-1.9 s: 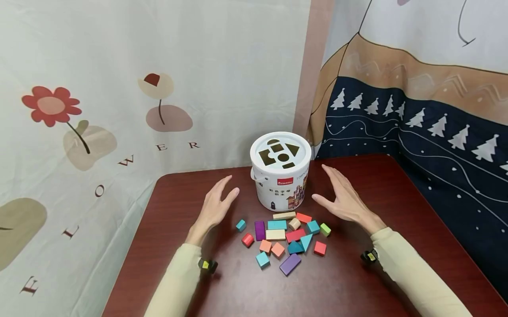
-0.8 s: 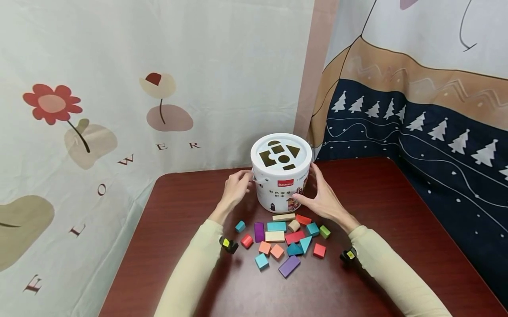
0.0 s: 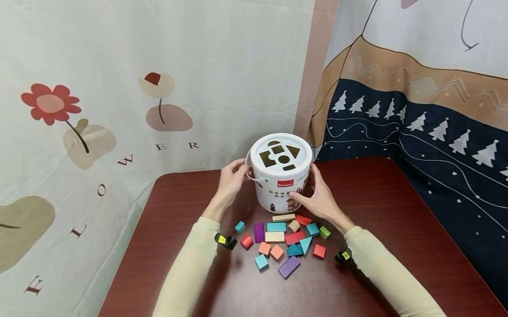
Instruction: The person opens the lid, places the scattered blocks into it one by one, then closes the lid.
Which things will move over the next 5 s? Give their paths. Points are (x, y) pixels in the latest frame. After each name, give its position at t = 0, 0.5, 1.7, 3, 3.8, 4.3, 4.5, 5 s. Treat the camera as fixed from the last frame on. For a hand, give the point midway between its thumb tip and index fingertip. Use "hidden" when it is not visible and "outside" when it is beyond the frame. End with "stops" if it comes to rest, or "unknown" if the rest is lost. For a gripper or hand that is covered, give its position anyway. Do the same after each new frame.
white toy bucket with handle: (281, 180) (281, 180) (282, 181) (309, 177) (349, 189) (353, 198) (353, 201) (356, 203)
white shape-sorter lid: (281, 154) (281, 154) (283, 154) (315, 149) (356, 164) (359, 172) (361, 175) (364, 177)
left hand: (241, 164) (246, 147) (271, 139) (309, 134) (354, 151) (357, 161) (359, 162) (365, 162)
right hand: (293, 177) (291, 178) (289, 178) (319, 173) (358, 191) (362, 200) (363, 203) (365, 207)

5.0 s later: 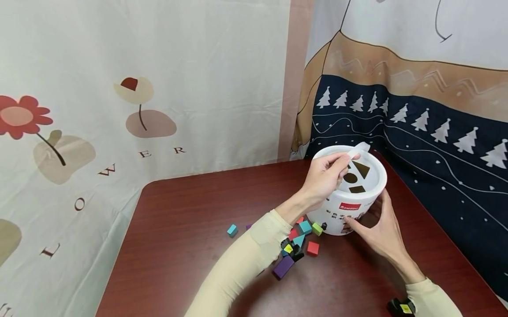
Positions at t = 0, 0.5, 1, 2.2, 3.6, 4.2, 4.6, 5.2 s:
left hand: (350, 157) (338, 152) (324, 152) (300, 175) (343, 196) (343, 203) (343, 203) (341, 192)

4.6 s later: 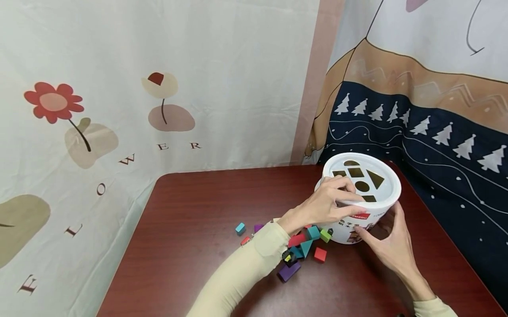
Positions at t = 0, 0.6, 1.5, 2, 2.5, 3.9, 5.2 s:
white shape-sorter lid: (361, 180) (364, 172) (305, 170) (239, 179) (188, 195) (186, 198) (187, 200)
left hand: (356, 210) (355, 199) (301, 197) (238, 202) (191, 212) (186, 214) (194, 210)

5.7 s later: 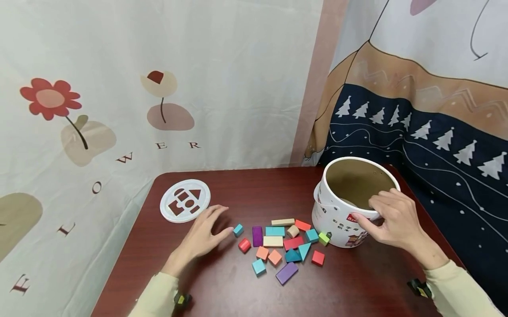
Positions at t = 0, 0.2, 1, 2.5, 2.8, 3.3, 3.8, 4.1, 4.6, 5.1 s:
small teal block: (238, 230) (238, 230) (237, 229) (294, 185) (314, 174) (341, 172) hidden hidden hidden hidden
left hand: (222, 220) (230, 225) (232, 230) (291, 186) (311, 176) (338, 173) (341, 175) (342, 171) (327, 172) (289, 186)

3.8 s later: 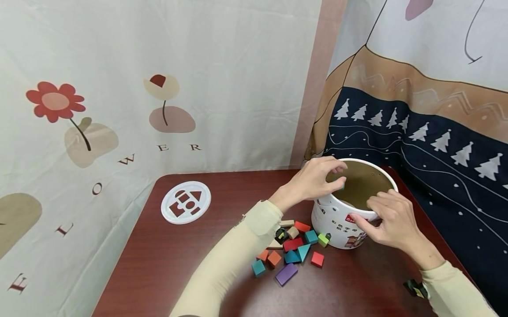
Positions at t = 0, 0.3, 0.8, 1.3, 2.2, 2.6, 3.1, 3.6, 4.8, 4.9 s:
red cylinder block: (245, 246) (245, 246) (245, 246) (245, 246) (245, 246) (245, 246) (245, 249) (243, 249) (273, 201) (279, 198)
left hand: (339, 176) (340, 172) (325, 173) (288, 187) (241, 234) (238, 248) (238, 251) (237, 252) (266, 204) (271, 200)

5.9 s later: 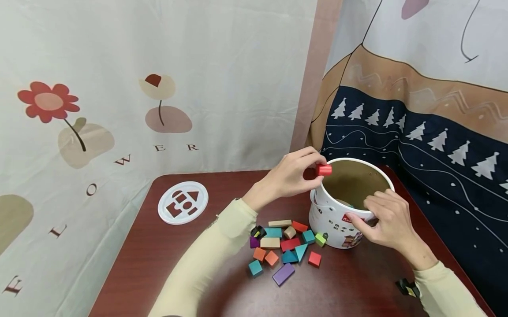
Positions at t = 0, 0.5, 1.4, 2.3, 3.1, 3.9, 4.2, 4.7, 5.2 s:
red cylinder block: (325, 170) (346, 166) hidden hidden hidden hidden hidden hidden hidden
dark purple rectangular block: (254, 241) (254, 241) (254, 241) (254, 241) (254, 241) (253, 235) (253, 234) (249, 231) (250, 222)
left hand: (317, 172) (339, 168) (345, 168) (292, 182) (254, 216) (247, 234) (248, 233) (245, 234) (246, 224)

